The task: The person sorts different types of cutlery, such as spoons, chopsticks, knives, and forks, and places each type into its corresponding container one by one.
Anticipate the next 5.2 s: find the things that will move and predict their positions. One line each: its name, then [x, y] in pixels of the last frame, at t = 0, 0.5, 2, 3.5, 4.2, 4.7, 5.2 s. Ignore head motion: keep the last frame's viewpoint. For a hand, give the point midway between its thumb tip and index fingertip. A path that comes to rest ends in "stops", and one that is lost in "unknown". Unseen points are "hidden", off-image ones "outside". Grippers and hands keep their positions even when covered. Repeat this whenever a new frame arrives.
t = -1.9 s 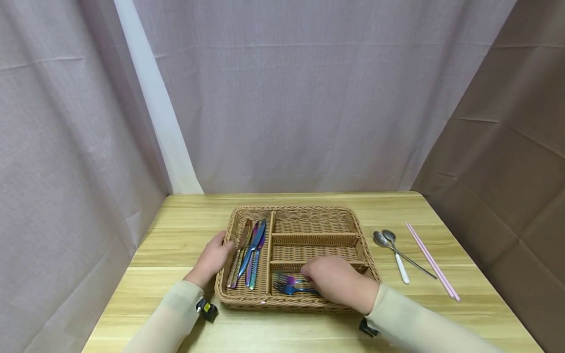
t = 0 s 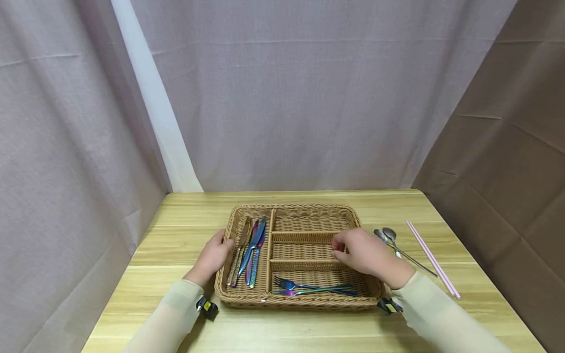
long steel spoon: [406, 255] [406, 255] [403, 253] [373, 229] [324, 231] [313, 243] [315, 252]
right hand: [344, 253] [388, 237] [411, 252] [385, 232] [339, 232] [328, 241] [327, 242]

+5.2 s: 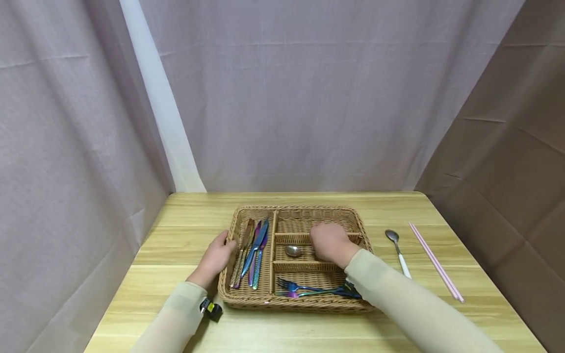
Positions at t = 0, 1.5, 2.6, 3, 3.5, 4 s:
right hand: [330, 244] [340, 236] [418, 241] [413, 252] [410, 255] [414, 253]

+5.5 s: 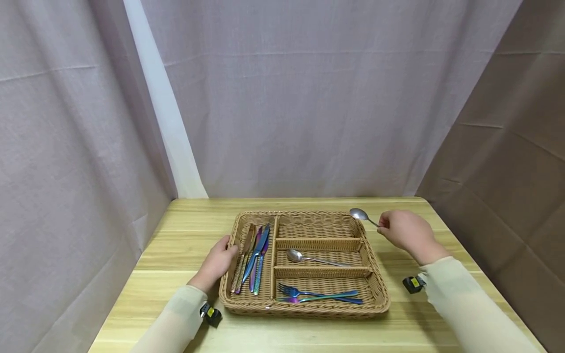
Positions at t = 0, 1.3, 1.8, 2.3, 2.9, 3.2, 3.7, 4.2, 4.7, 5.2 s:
white-handled spoon: [381, 227] [334, 240] [326, 248] [319, 256] stops
right hand: [389, 230] [343, 240] [335, 247] [329, 253] [327, 258] [328, 259] [327, 259] [327, 259] [328, 258] [332, 253]

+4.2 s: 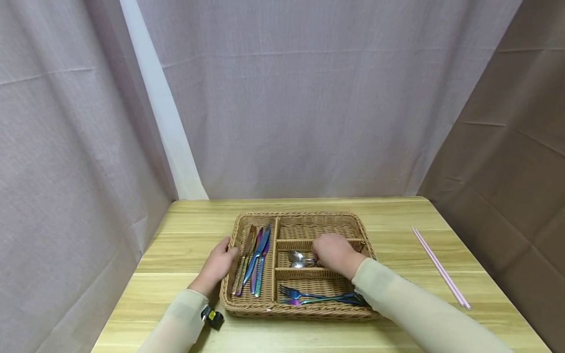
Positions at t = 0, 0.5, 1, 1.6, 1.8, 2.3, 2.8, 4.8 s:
right hand: [329, 260] [330, 259] [333, 254] [352, 234] [369, 228] [405, 233] [444, 243] [454, 268]

